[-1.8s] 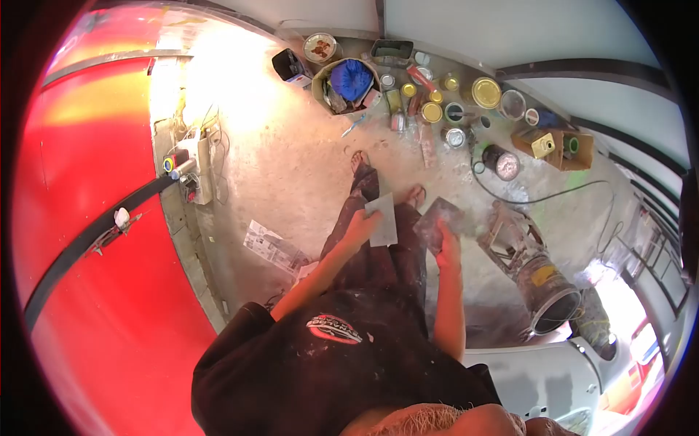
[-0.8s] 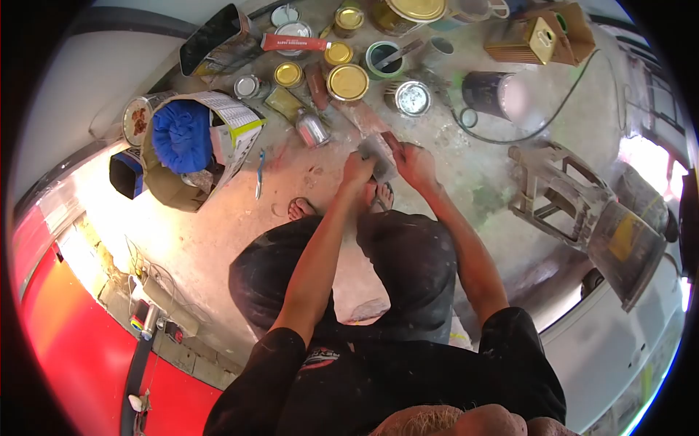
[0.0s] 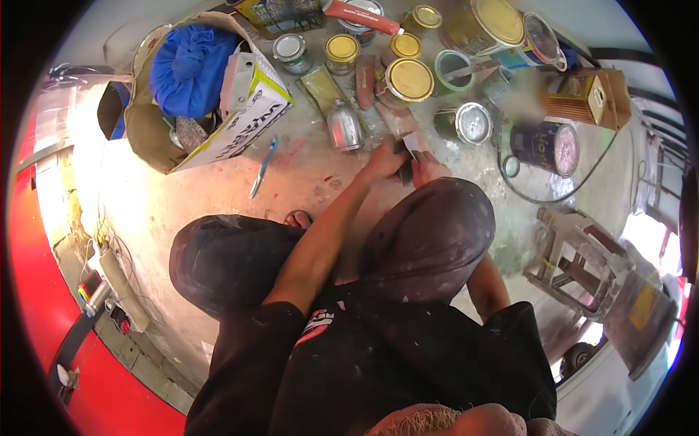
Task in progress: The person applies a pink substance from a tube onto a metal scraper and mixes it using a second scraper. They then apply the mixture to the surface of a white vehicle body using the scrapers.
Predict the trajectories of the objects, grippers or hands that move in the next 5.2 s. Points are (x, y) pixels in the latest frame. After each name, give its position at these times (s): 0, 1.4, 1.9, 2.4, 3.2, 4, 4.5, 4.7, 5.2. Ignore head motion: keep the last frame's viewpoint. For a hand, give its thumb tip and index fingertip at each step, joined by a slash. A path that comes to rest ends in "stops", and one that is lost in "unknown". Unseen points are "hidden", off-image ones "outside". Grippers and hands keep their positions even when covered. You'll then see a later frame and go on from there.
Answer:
grey metal scraper with whitish residue: (402, 163) (395, 145) (401, 159) (395, 168) (399, 161) (397, 157) (402, 159) (402, 170) (389, 175)
dark stained metal scraper: (415, 145) (435, 135) (422, 149) (412, 147) (410, 143) (415, 141) (434, 150) (422, 160) (416, 160)
left hand: (407, 145)/(405, 144) (393, 134)/(390, 134) (404, 130)/(417, 146) (393, 158)/(394, 158) (393, 148)/(395, 147) (397, 141)/(404, 145) (388, 123)/(423, 143) (402, 138)/(432, 155) (396, 143)/(415, 154)
right hand: (415, 163)/(415, 156) (429, 138)/(434, 142) (424, 154)/(427, 147) (416, 158)/(416, 146) (420, 150)/(418, 145) (418, 148)/(423, 150) (430, 153)/(424, 154) (420, 167)/(419, 165) (417, 156)/(417, 153)

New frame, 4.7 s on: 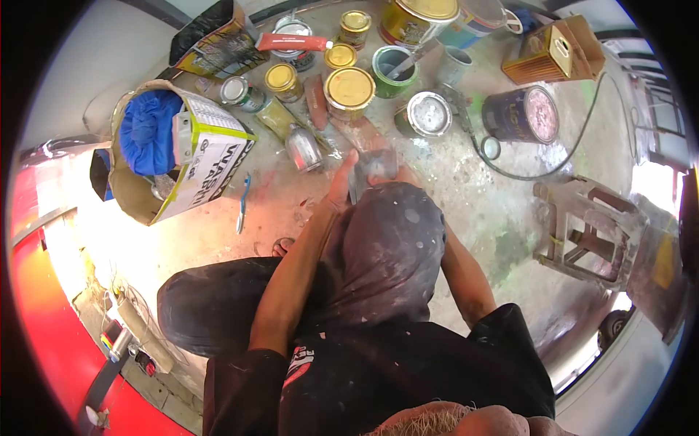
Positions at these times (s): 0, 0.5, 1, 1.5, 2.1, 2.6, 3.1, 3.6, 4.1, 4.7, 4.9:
grey metal scraper with whitish residue: (358, 181) (349, 189) (356, 160) (337, 160) (349, 168) (351, 170) (341, 172) (306, 177) (235, 194) (206, 207) (204, 196)
dark stained metal scraper: (379, 166) (373, 167) (409, 151) (382, 142) (377, 150) (377, 145) (376, 140) (348, 145) (226, 146) (206, 163) (213, 151)
left hand: (350, 149)/(386, 158) (346, 155)/(372, 161) (349, 148)/(355, 148) (327, 132)/(349, 134) (343, 130)/(372, 133) (339, 126)/(368, 133) (342, 133)/(368, 144) (273, 77)/(245, 125) (222, 328)/(243, 330) (233, 357)/(257, 357) (240, 379)/(259, 381)
right hand: (377, 173)/(379, 171) (372, 163)/(374, 159) (402, 159)/(400, 164) (374, 148)/(372, 146) (361, 161)/(361, 149) (361, 155)/(362, 145) (364, 149)/(366, 140) (338, 154)/(342, 148) (232, 169)/(239, 145) (198, 177)/(198, 154) (192, 158)/(199, 146)

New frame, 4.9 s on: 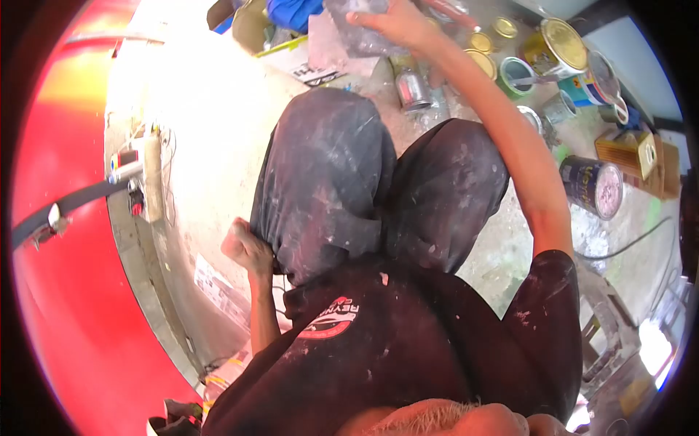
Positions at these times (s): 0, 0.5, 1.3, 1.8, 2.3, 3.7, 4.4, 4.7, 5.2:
grey metal scraper with whitish residue: (333, 49) (395, 52) (521, 70) (552, 80) (566, 99) (505, 147) (583, 146) (567, 201) (551, 173)
dark stained metal scraper: (366, 24) (433, 26) (590, 119) (596, 116) (628, 180) (570, 51) (533, 7) (571, 37) (601, 105)
left hand: (233, 220)/(246, 240) (257, 134)/(271, 143) (559, 61)/(551, 61) outside/(588, 93) (563, 39)/(551, 74) (538, 11)/(520, 52) outside (558, 29)/(558, 39) (566, 107)/(526, 154)
right hand: (349, 15)/(355, 16) (420, 30)/(427, 24) (586, 110)/(582, 103) (582, 107)/(575, 98) (641, 181)/(631, 158) (549, 197)/(554, 149) (622, 168)/(614, 154) (604, 130)/(568, 130) (602, 115)/(585, 111)

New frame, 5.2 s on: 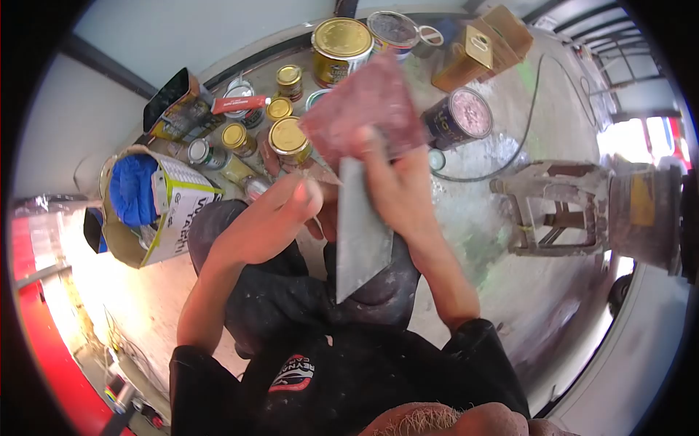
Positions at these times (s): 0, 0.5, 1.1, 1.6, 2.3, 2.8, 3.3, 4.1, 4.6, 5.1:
grey metal scraper with whitish residue: (360, 229) (173, 130) (266, 162) (150, 190) (100, 201) (151, 137) (196, 188) (220, 98) (281, 63) (266, 80)
dark stained metal scraper: (364, 111) (346, 138) hidden hidden (263, 142) (276, 123) (240, 99) (164, 69) (202, 79) (209, 94)
left hand: (314, 187)/(342, 218) (144, 139)/(149, 110) (231, 153)/(266, 144) (133, 177)/(155, 168) (83, 208)/(81, 183) (138, 149)/(139, 127) (217, 67)/(236, 80) (148, 73)/(166, 58) (207, 89)/(223, 35) (244, 91)/(242, 55)
right hand: (366, 127)/(358, 129) (349, 155)/(361, 167) (357, 132)/(361, 117) (277, 175)/(276, 159) (266, 138)/(262, 127) (282, 114)/(276, 111) (228, 101)/(231, 83) (207, 133)/(194, 84) (258, 58)/(272, 34) (240, 94)/(248, 58)

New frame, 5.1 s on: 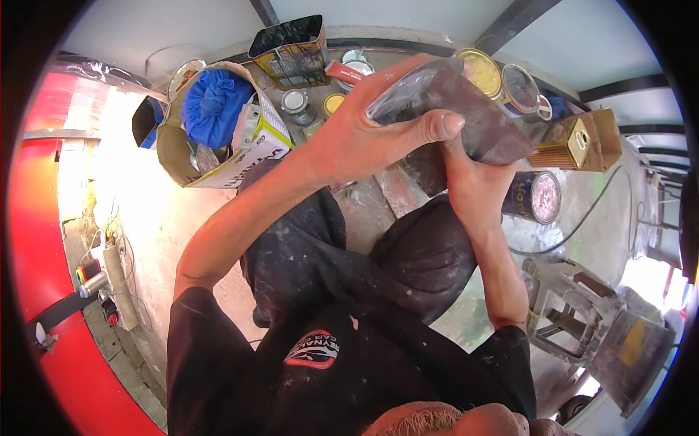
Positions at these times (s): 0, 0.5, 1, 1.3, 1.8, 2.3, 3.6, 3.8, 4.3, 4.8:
grey metal scraper with whitish residue: (470, 122) (451, 140) (443, 145) (437, 139) (417, 147) (419, 137) (426, 122) (429, 134) (435, 122) (362, 49)
dark stained metal scraper: (404, 89) (416, 95) (386, 112) (377, 108) (369, 112) (361, 116) (326, 162) (328, 169) (324, 154) (306, 117)
left hand: (455, 124)/(450, 74) (457, 126)/(476, 89) (435, 135)/(436, 131) (426, 115)/(414, 110) (406, 140)/(403, 140) (406, 117)/(405, 122) (405, 103)/(370, 124) (394, 90)/(373, 121) (378, 69)/(396, 101) (300, 15)/(331, 35)
right hand: (441, 118)/(459, 84) (411, 140)/(424, 104) (406, 142)/(411, 115) (405, 135)/(414, 109) (388, 149)/(393, 120) (379, 137)/(385, 120) (418, 104)/(422, 86) (419, 118)/(421, 97) (466, 75)/(444, 82) (430, 88)/(404, 126)

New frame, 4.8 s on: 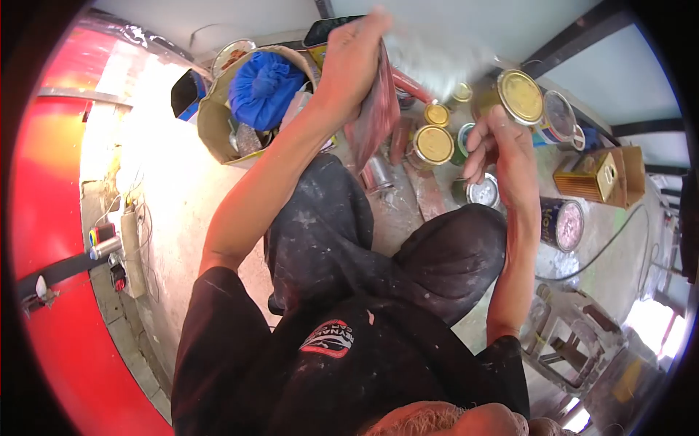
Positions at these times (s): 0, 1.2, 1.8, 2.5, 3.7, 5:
grey metal scraper with whitish residue: (437, 60) (487, 103) (515, 97) (485, 54) (517, 120) (510, 135)
dark stained metal scraper: (374, 114) (383, 133) (401, 138) (404, 153) (451, 100) (441, 139)
left hand: (383, 15)/(408, 40) (452, 72)/(446, 98) (472, 83)/(452, 96) (451, 30)/(463, 59) (441, 113)/(493, 70) (466, 207)/(497, 98)
right hand: (493, 109)/(463, 139) (502, 105)/(493, 94) (522, 103)/(513, 91) (505, 108)/(548, 72) (514, 116)/(515, 95) (484, 134)/(500, 104)

